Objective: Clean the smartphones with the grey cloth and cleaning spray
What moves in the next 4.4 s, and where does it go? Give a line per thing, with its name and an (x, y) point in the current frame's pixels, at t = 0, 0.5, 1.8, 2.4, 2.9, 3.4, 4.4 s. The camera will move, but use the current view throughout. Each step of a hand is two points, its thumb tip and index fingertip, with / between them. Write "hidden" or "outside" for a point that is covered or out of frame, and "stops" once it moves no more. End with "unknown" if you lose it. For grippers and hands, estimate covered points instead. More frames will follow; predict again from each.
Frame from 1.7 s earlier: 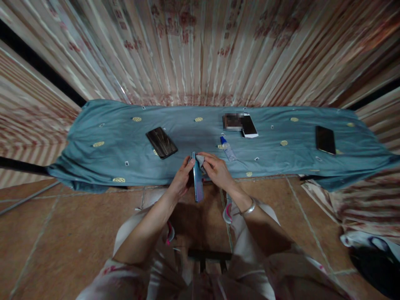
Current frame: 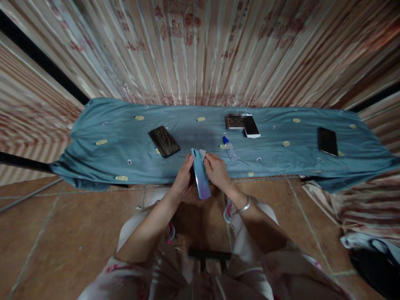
blue-backed smartphone with cracked screen: (201, 175) (196, 170) (197, 159) (199, 157) (196, 155) stops
grey cloth: (202, 155) (198, 158) (207, 157) (212, 153) (210, 153) (207, 148) (198, 158)
left hand: (195, 154)/(198, 152) (188, 150)/(194, 152) (184, 150)/(176, 142) (183, 150)/(182, 147) (188, 152)/(193, 151) (186, 153)/(191, 151) (183, 151)/(197, 157)
right hand: (205, 159)/(197, 158) (202, 164)/(192, 161) (204, 160)/(208, 167) (207, 154)/(208, 157) (206, 154)/(206, 158) (210, 153)/(204, 147) (195, 173)/(182, 163)

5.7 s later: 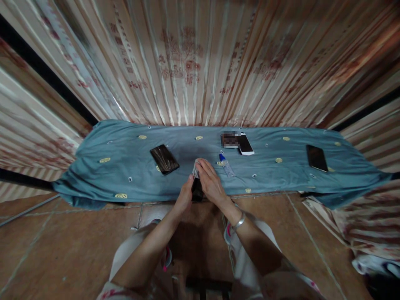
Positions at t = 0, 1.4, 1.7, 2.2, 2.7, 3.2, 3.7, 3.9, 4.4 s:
blue-backed smartphone with cracked screen: (198, 182) (193, 174) (190, 172) (182, 167) (182, 166) (184, 166) (187, 163) (188, 163) (190, 162)
grey cloth: (198, 167) (200, 168) (197, 172) (192, 181) (188, 189) (188, 191) (193, 184) (194, 184) (199, 190)
left hand: (194, 174)/(202, 175) (188, 170)/(194, 167) (184, 168)/(189, 166) (176, 164)/(181, 161) (177, 163)/(179, 157) (179, 163)/(181, 157) (181, 161)/(182, 156) (181, 160)/(184, 156) (182, 160)/(188, 158)
right hand: (201, 175)/(193, 163) (201, 174)/(199, 162) (198, 177)/(195, 166) (193, 184)/(188, 174) (188, 187)/(188, 185) (190, 186)/(189, 188) (195, 182)/(196, 181) (197, 181)/(198, 180) (203, 179)/(200, 180)

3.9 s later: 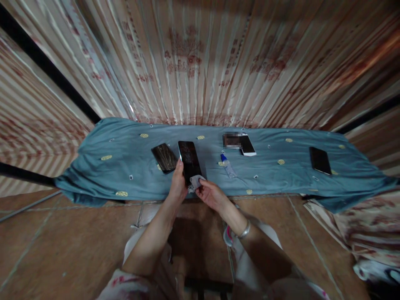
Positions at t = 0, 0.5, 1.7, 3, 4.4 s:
blue-backed smartphone with cracked screen: (189, 163) (192, 161) (254, 151) (248, 146) (247, 146)
grey cloth: (195, 183) (199, 190) (258, 174) (252, 163) (199, 180)
left hand: (183, 160)/(185, 155) (183, 159)/(189, 157) (200, 168)/(208, 167) (199, 168)/(205, 167) (203, 181)/(200, 179)
right hand: (198, 180)/(199, 179) (204, 179)/(201, 180) (257, 159)/(261, 164) (255, 150)/(258, 154) (220, 162)/(221, 161)

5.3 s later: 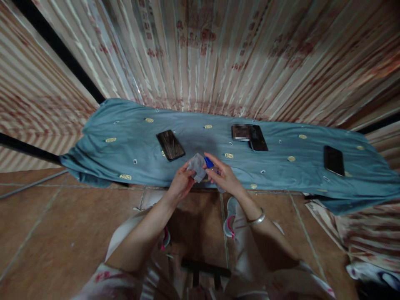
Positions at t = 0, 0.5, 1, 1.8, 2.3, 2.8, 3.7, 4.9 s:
grey cloth: (197, 167) (197, 167) (196, 168) (197, 169) (198, 168) (200, 168) (204, 155) hidden
small spray bottle with blue top: (214, 172) (212, 172) (212, 173) (212, 173) (230, 161) (229, 154) (234, 158) (234, 158)
black smartphone: (171, 145) (171, 145) (171, 145) (171, 145) (171, 145) (171, 145) (171, 146) (181, 161)
left hand: (198, 172)/(198, 159) (198, 172)/(199, 159) (198, 173)/(199, 162) (199, 174)/(200, 164) (197, 174)/(198, 162) (196, 173)/(199, 162) (182, 155)/(163, 139) (186, 171)/(164, 151)
right hand: (206, 170)/(203, 154) (205, 173)/(200, 161) (205, 173)/(200, 160) (205, 173)/(199, 162) (225, 164)/(228, 147) (222, 153)/(222, 146) (210, 150)/(208, 149) unknown

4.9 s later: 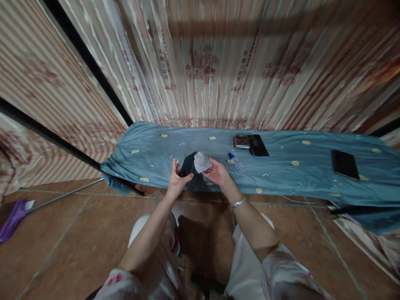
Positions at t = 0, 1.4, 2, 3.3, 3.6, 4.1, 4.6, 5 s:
grey cloth: hidden (208, 183) (229, 175) (202, 186) (204, 184) (200, 190) (209, 198) (208, 200)
black smartphone: (189, 165) (203, 203) (203, 199) (202, 203) (203, 205) (201, 203) (207, 207) (206, 211)
left hand: (193, 173)/(175, 158) (194, 193)/(198, 188) (194, 192)/(206, 193) (195, 194)/(205, 192) (197, 194)/(208, 194) (198, 195)/(200, 193) (201, 197)/(207, 196) (205, 203)/(207, 199)

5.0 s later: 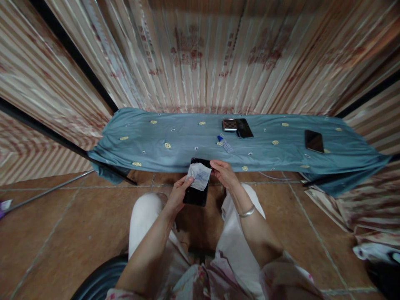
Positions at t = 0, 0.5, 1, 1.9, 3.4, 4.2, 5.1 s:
grey cloth: (199, 176) (199, 176) (196, 175) (194, 177) (194, 185) (190, 186) (198, 185)
black smartphone: (198, 182) (198, 183) (196, 182) (194, 183) (194, 192) (193, 194) (209, 201)
left hand: (196, 178)/(198, 175) (195, 177)/(199, 177) (194, 176)/(196, 175) (186, 174)/(199, 173) (185, 171)/(194, 167) (178, 167)/(185, 173) (188, 186)/(183, 180)
right hand: (210, 162)/(209, 164) (211, 161)/(211, 165) (206, 167)/(204, 164) (196, 173)/(199, 175) (198, 180)/(200, 181) (192, 180)/(193, 181) (197, 179)/(194, 180)

